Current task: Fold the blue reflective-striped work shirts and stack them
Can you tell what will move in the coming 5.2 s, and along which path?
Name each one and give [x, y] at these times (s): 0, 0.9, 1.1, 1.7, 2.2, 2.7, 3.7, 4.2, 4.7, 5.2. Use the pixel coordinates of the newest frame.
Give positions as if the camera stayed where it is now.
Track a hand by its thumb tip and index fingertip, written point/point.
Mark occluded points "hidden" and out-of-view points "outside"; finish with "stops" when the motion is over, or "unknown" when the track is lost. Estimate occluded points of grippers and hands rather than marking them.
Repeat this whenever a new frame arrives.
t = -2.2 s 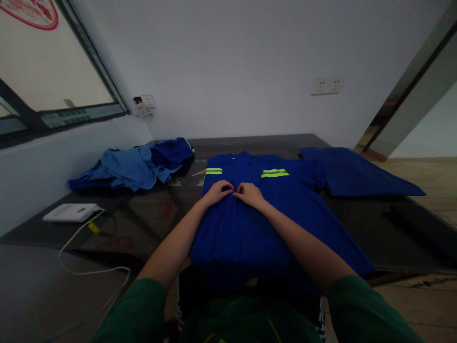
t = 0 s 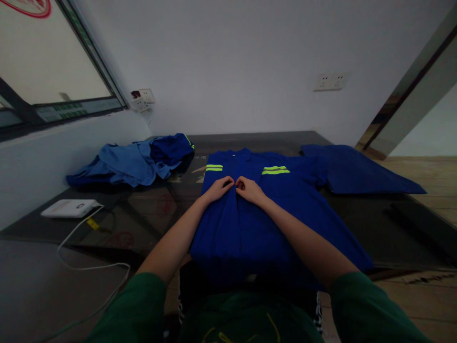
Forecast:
left hand: [234, 184]/[235, 186] [234, 185]/[234, 186] [234, 187]/[234, 188] [235, 188]/[238, 185] [227, 182]/[226, 175] [228, 182]/[226, 174] [238, 193]/[240, 183] [238, 193]/[240, 183] unknown
right hand: [237, 190]/[235, 187] [239, 190]/[235, 191] [238, 192]/[235, 194] [236, 187]/[237, 187] [237, 193]/[235, 189] [236, 192]/[238, 189] [238, 250]/[227, 234] [244, 263]/[230, 261] [245, 253]/[232, 232] [244, 256]/[235, 225]

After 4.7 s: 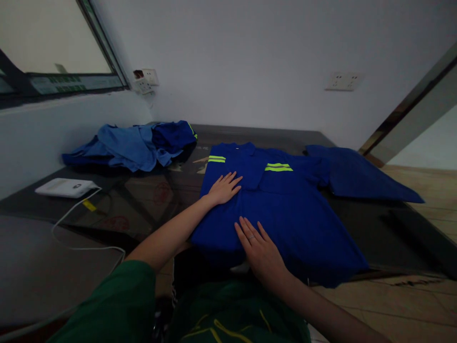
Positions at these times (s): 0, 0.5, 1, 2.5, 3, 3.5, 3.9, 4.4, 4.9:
right hand: [244, 245]/[233, 225] [243, 248]/[236, 218] [239, 245]/[247, 242] [240, 262]/[242, 263] [231, 271]/[229, 263] [242, 283]/[246, 301] [241, 275]/[244, 292] [239, 264]/[240, 267] [288, 275]/[281, 279]

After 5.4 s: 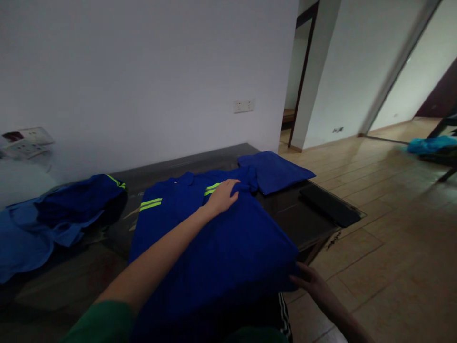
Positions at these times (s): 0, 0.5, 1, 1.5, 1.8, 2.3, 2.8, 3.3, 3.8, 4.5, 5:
blue work shirt with reflective stripes: [211, 244] [228, 241] [193, 247] [179, 258] [181, 253] [183, 249] [183, 250] [184, 250] [183, 251] stops
left hand: [237, 194]/[241, 184] [252, 181]/[257, 173] [180, 180]/[187, 169] [156, 201]/[154, 187] [154, 214]/[156, 200] [170, 224]/[182, 209] [170, 225]/[180, 212] [165, 224]/[175, 212] [169, 225]/[173, 214] [171, 224]/[177, 220] [172, 231]/[175, 226]

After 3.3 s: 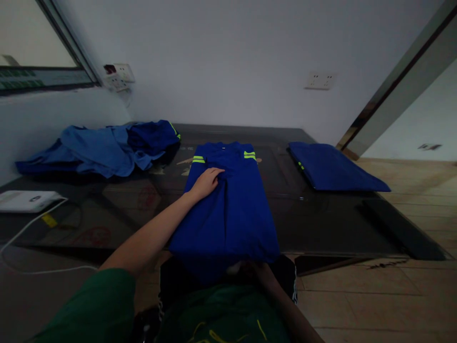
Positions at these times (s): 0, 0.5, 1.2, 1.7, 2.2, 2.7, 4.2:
blue work shirt with reflective stripes: [226, 206] [225, 207] [225, 208] [226, 209] [226, 210] [225, 211] [226, 196]
left hand: [215, 179]/[225, 172] [218, 181]/[224, 173] [221, 181]/[226, 179] [221, 187]/[224, 184] [223, 192]/[222, 187] [221, 184]/[224, 184] [233, 180]/[232, 166]
right hand: [244, 262]/[243, 262] [243, 204]/[242, 204] [230, 176]/[227, 170] [228, 180]/[226, 177] [226, 179]/[227, 180] [226, 174]/[227, 177] [244, 151]/[244, 148]

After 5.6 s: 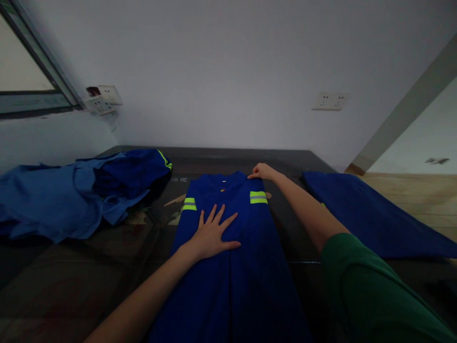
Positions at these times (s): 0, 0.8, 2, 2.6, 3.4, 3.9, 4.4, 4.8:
blue work shirt with reflective stripes: [228, 252] [230, 252] [230, 253] [231, 254] [229, 258] [228, 260] [229, 257] [230, 276]
right hand: [247, 178]/[256, 180] [248, 183]/[249, 181] [253, 184]/[253, 182] [260, 170]/[258, 171] [251, 191]/[253, 185] [247, 193]/[245, 187] [245, 195]/[243, 186] [242, 200]/[238, 189]

